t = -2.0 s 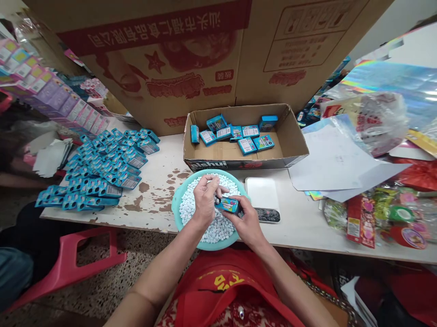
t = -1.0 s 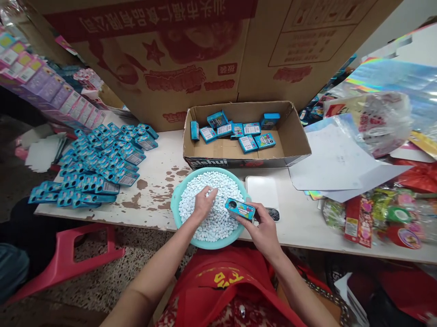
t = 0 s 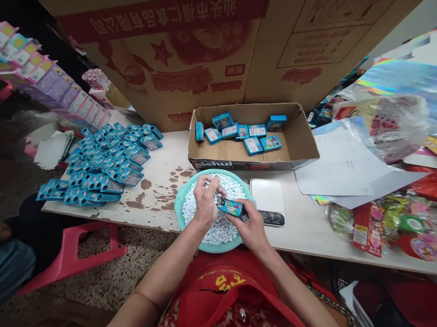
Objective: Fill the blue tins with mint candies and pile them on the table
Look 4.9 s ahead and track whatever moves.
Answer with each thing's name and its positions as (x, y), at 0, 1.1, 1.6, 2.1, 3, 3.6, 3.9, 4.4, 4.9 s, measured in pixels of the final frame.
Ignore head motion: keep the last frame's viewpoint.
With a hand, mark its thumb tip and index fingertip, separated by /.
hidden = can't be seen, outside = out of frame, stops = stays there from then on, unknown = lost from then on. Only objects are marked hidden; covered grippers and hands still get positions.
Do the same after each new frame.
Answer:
blue candy tin: (231, 207) (233, 204) (276, 194) stops
blue candy tin: (253, 145) (253, 145) (253, 145) (260, 142) (256, 215) (241, 221) (231, 215) (227, 209) (227, 206)
left hand: (219, 177)/(215, 183) (221, 170)/(220, 174) (218, 148)/(216, 147) (270, 139)/(261, 139) (229, 187)/(230, 182) (223, 190)/(220, 195) (215, 188)/(215, 191) (218, 182)/(217, 188) (220, 178)/(219, 184)
right hand: (228, 213)/(232, 203) (231, 211)/(237, 200) (278, 196)/(283, 190) (278, 193)/(289, 185) (251, 219)/(256, 209) (237, 224)/(244, 216) (225, 218)/(230, 209) (222, 213)/(225, 204) (224, 209)/(226, 200)

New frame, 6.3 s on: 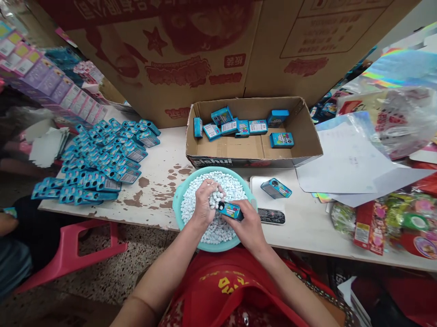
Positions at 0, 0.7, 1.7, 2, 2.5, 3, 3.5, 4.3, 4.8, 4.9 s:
blue candy tin: (276, 189) (276, 189) (276, 189) (276, 189) (276, 189) (276, 189) (276, 189) (260, 174) (249, 207) (246, 208)
blue candy tin: (230, 210) (230, 207) (233, 205) (245, 210) (314, 226) (315, 226) (318, 229) (282, 192) (275, 188) (275, 188)
left hand: (217, 184)/(216, 188) (217, 175)/(217, 187) (219, 167)/(216, 178) (219, 169)/(219, 183) (281, 153)/(277, 167) (279, 151)/(276, 166) (238, 185)/(231, 192) (263, 176)/(257, 167) (226, 180)/(240, 185) (225, 179)/(238, 189)
right hand: (226, 214)/(229, 205) (225, 212)/(229, 202) (230, 210)/(235, 199) (241, 216)/(248, 204) (312, 226)/(320, 223) (314, 225)/(319, 221) (315, 228)/(323, 225) (281, 193)/(286, 190) (247, 215)/(251, 206) (244, 217)/(250, 207)

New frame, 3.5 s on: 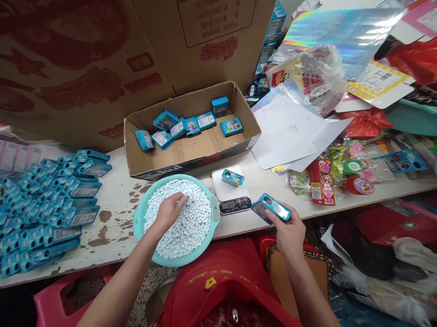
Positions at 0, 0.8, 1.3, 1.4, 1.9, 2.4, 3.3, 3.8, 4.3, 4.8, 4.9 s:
blue candy tin: (233, 178) (206, 175) (203, 214) (201, 216) (197, 222) (195, 220) (148, 222) (109, 206) (106, 208) stops
blue candy tin: (272, 209) (237, 183) (230, 181) (230, 181) (230, 181) (230, 181) (230, 181) (230, 181) (228, 184) (181, 225) (180, 223)
left hand: (188, 194)/(185, 202) (207, 177)/(202, 169) (166, 196)/(187, 194) (168, 194)/(187, 199) (176, 207)/(179, 202) (172, 218)/(175, 219) (145, 229)/(144, 213) (111, 205)/(97, 206) (190, 207)/(189, 208) (143, 206)/(146, 216) (144, 204)/(149, 215)
right hand: (266, 210)/(276, 203) (234, 185)/(240, 179) (197, 224)/(203, 211) (196, 226)/(202, 213) (192, 232)/(199, 217) (191, 231)/(200, 216) (168, 243)/(177, 212) (231, 207)/(240, 197) (219, 185)/(228, 177) (172, 229)/(174, 218) (171, 229)/(172, 218)

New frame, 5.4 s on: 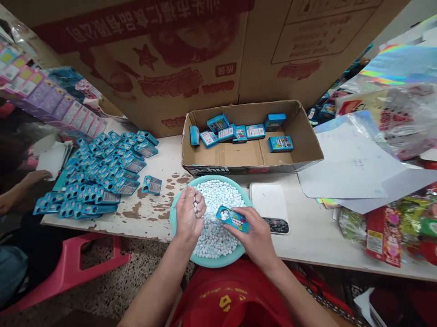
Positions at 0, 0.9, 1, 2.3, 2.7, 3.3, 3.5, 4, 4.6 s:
blue candy tin: (233, 219) (261, 198) (276, 195) stops
blue candy tin: (195, 135) (195, 135) (196, 133) hidden hidden (257, 224) (267, 234) (248, 227) (229, 219)
left hand: (197, 183)/(195, 194) (207, 158)/(205, 158) (205, 138)/(200, 130) unknown
right hand: (226, 221)/(229, 209) (260, 199)/(263, 188) (274, 194)/(277, 185) (296, 207)/(301, 199) (297, 206)/(301, 198) (258, 219)/(265, 196) (294, 216)/(265, 205) (246, 223)/(250, 213) (219, 225)/(223, 215)

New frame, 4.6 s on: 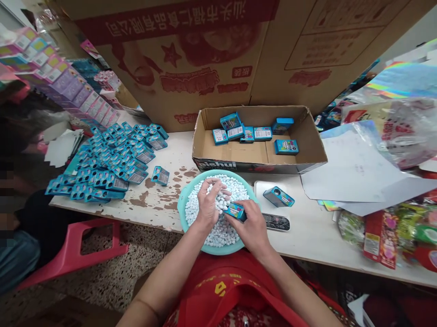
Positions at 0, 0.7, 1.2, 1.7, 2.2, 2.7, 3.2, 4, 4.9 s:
blue candy tin: (235, 211) (234, 211) (238, 207) (240, 208) (247, 212) (251, 217) (233, 213) (234, 207) (238, 207)
left hand: (221, 181)/(218, 182) (223, 179)/(223, 186) (226, 177)/(227, 182) (231, 178)/(232, 182) (221, 175)/(224, 178) (232, 195)/(228, 197) (220, 182)/(219, 188) (223, 176)/(221, 186) (229, 177)/(230, 182)
right hand: (227, 213)/(231, 204) (228, 212)/(232, 203) (231, 211)/(235, 201) (233, 212)/(236, 203) (240, 217)/(246, 205) (245, 221)/(251, 209) (228, 216)/(231, 206) (229, 209)/(233, 198) (231, 209)/(238, 199)

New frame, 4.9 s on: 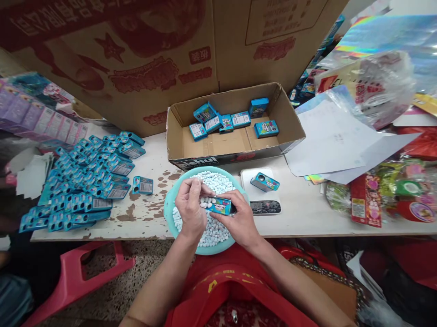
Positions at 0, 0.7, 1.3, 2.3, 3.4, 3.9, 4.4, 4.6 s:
blue candy tin: (265, 183) (265, 183) (265, 183) (237, 199) (236, 205) (127, 208) (134, 198) (131, 200)
blue candy tin: (220, 206) (226, 203) (245, 208) (268, 179) stops
left hand: (198, 179)/(202, 184) (209, 178)/(212, 179) (219, 185)/(219, 182) (236, 203)/(231, 191) (200, 187)/(207, 186) (132, 205)/(120, 209) (138, 196)/(130, 197) (140, 197)/(128, 196)
right hand: (211, 210)/(217, 198) (222, 210)/(227, 198) (245, 215)/(251, 201) (253, 201)/(260, 183) (232, 212)/(236, 201) (263, 192)/(266, 186) (267, 185)/(281, 176) (264, 181)/(275, 175)

